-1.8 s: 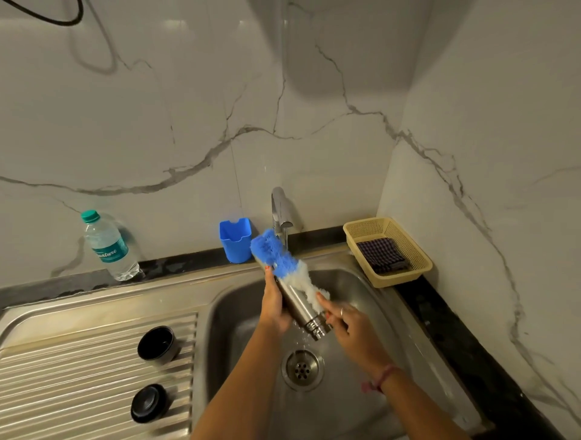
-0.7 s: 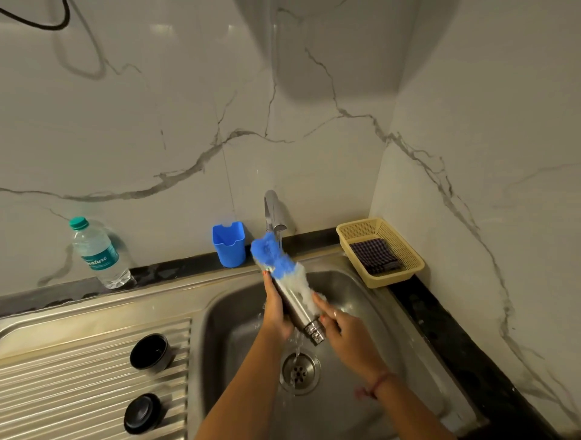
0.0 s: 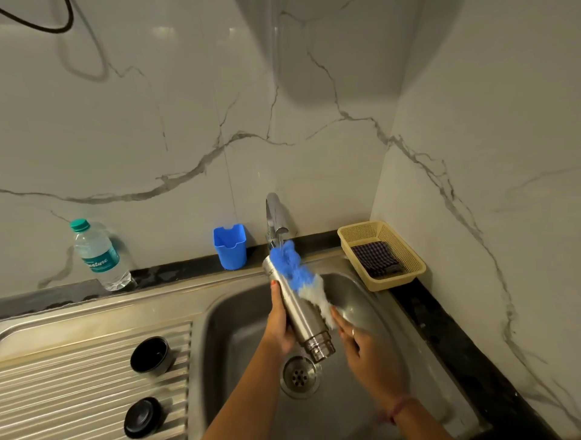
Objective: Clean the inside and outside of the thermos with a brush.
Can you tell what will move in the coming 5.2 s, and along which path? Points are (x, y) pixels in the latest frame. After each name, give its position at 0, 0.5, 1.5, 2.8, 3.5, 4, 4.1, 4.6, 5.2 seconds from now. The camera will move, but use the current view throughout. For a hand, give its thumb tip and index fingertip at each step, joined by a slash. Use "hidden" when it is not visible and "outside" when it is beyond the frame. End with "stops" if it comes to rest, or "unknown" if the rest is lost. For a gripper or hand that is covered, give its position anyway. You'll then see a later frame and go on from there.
stainless steel thermos: (298, 308) (297, 317) (279, 283) (297, 299) (288, 297) (281, 298) (283, 298) (275, 287) (290, 293)
blue and white bottle brush: (309, 287) (306, 304) (314, 331) (301, 266) (315, 287) (309, 311) (307, 300) (315, 315) (306, 273)
left hand: (281, 283)/(302, 292) (288, 292)/(310, 302) (274, 281)/(290, 289) (285, 275)/(311, 289) (277, 278)/(290, 286) (276, 277)/(292, 283) (277, 276)/(292, 285) (261, 274)/(285, 280) (280, 278)/(297, 287)
right hand: (341, 334)/(334, 304) (341, 354)/(328, 324) (353, 387)/(342, 354) (329, 313)/(320, 288) (342, 339)/(337, 312) (340, 367)/(331, 338) (338, 353)/(328, 326) (348, 368)/(341, 338) (333, 318)/(327, 293)

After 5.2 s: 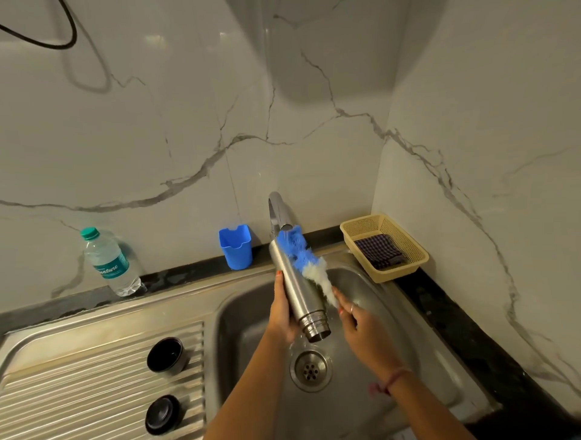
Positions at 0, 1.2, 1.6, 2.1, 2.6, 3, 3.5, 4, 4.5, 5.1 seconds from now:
stainless steel thermos: (298, 289) (297, 310) (296, 307) (291, 294) (265, 281) (252, 288) (248, 287) (243, 286) (244, 283) (240, 277)
blue and white bottle brush: (312, 268) (308, 287) (312, 282) (313, 286) (329, 293) (319, 286) (317, 286) (316, 289) (314, 288) (318, 284)
left hand: (287, 274)/(304, 282) (285, 288)/(308, 301) (283, 289)/(306, 297) (283, 283)/(288, 283) (275, 276)/(268, 282) (265, 277)/(248, 293) (260, 273)/(243, 291) (255, 274)/(239, 293) (255, 274)/(240, 287) (248, 268)/(245, 277)
right hand: (341, 309)/(333, 286) (340, 340)/(331, 306) (335, 332)/(327, 304) (346, 325)/(336, 302) (356, 346)/(348, 317) (342, 331)/(340, 298) (342, 343)/(328, 302) (347, 373)/(330, 326) (338, 335)/(324, 304) (348, 318)/(346, 287)

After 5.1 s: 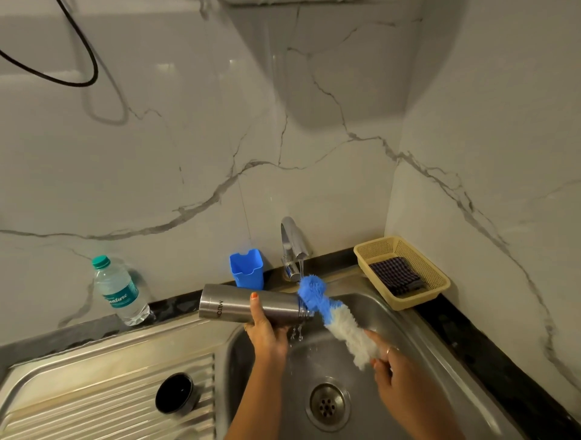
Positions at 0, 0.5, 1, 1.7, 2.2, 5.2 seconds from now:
stainless steel thermos: (252, 307) (249, 307) (255, 303) (254, 299) (254, 300) (257, 294)
blue and white bottle brush: (337, 317) (332, 307) (333, 305) (334, 300) (328, 296) (334, 289)
left hand: (261, 298)/(257, 307) (272, 297)/(259, 304) (280, 300)/(267, 304) (283, 299)/(269, 299) (288, 299)/(267, 299) (268, 288)/(257, 291)
right hand: (371, 355)/(367, 321) (365, 343)/(355, 312) (363, 343)/(356, 307) (366, 330)/(359, 295) (360, 320)/(351, 289) (368, 300)/(357, 286)

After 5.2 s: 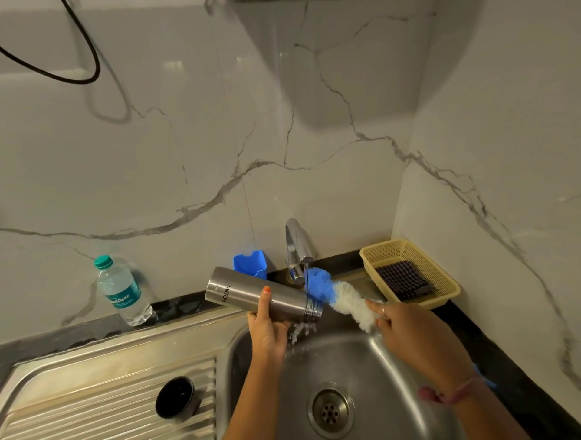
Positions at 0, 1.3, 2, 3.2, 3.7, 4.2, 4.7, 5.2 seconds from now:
stainless steel thermos: (261, 297) (264, 293) (256, 294) (318, 323) (314, 332) (303, 322) (310, 310) (314, 298)
blue and white bottle brush: (340, 295) (345, 300) (349, 341) (409, 344) (406, 353) (398, 355) (389, 334) (378, 312)
left hand: (271, 292)/(261, 293) (278, 295)/(268, 291) (274, 295)/(259, 294) (343, 327)/(312, 316) (340, 343)/(305, 325) (327, 335)/(294, 315) (332, 330)/(291, 291) (330, 318)/(293, 275)
right hand: (376, 307)/(364, 291) (385, 318)/(369, 302) (400, 359)/(386, 345) (462, 380)/(450, 360) (455, 392)/(446, 371) (447, 396)/(438, 372) (432, 379)/(425, 356) (414, 351)/(407, 338)

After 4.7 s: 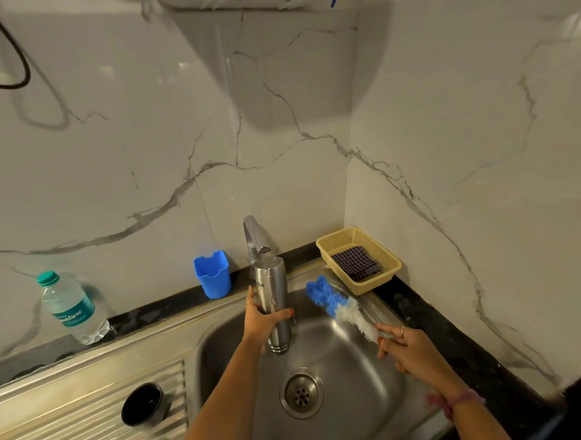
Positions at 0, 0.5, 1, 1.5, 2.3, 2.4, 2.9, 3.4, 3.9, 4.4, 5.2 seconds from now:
stainless steel thermos: (273, 299) (276, 288) (274, 290) (279, 290) (269, 334) (267, 337) (247, 356) (185, 361) (30, 371) outside outside
blue and white bottle brush: (343, 308) (333, 291) (328, 288) (329, 289) (313, 317) (307, 320) (284, 336) (259, 350) (234, 364) (222, 376) (219, 383)
left hand: (295, 315)/(254, 285) (292, 305)/(255, 270) (291, 306)/(261, 268) (295, 309)/(267, 273) (292, 352)/(259, 327) (289, 356)/(255, 331) (277, 370)/(237, 347) (224, 370)/(182, 349) (85, 377)/(49, 353) (26, 433)/outside outside
right hand: (380, 340)/(374, 322) (365, 320)/(359, 309) (360, 317)/(355, 304) (358, 317)/(355, 302) (350, 338)/(341, 325) (344, 340)/(336, 327) (324, 354)/(314, 338) (299, 374)/(292, 356) (267, 401)/(263, 381) (251, 411)/(252, 390) (248, 420)/(251, 396)

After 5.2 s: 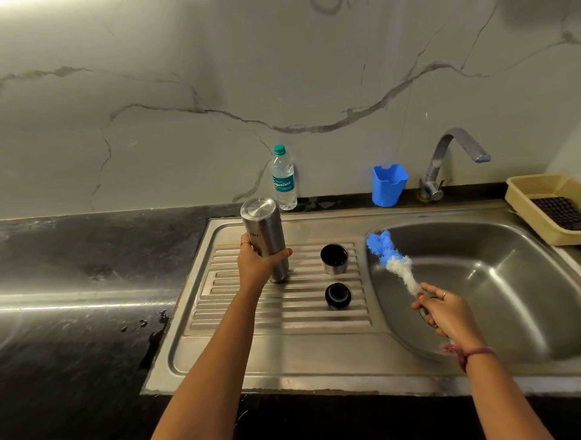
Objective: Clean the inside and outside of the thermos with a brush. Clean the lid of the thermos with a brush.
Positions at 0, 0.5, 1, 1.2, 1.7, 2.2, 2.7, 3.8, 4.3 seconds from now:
blue and white bottle brush: (396, 262) (397, 264) (396, 263) (397, 264) (402, 265) (439, 250) (490, 257) (533, 244) (519, 241)
black thermos stopper lid: (338, 295) (338, 295) (338, 295) (338, 295) (338, 295) (336, 296) (374, 284) (439, 213) hidden
left hand: (291, 251)/(262, 234) (292, 254)/(260, 234) (293, 259)/(255, 233) (289, 269)/(246, 248) (332, 306)/(300, 287) (353, 309)/(328, 283) (386, 294)/(376, 271) (442, 226)/(446, 175) (430, 224)/(444, 178)
right hand: (421, 296)/(422, 283) (421, 298)/(423, 286) (421, 296)/(423, 285) (421, 297)/(423, 285) (425, 299)/(427, 286) (464, 292)/(455, 295) (510, 295)/(516, 300) (548, 272)/(544, 271) (533, 271)/(532, 272)

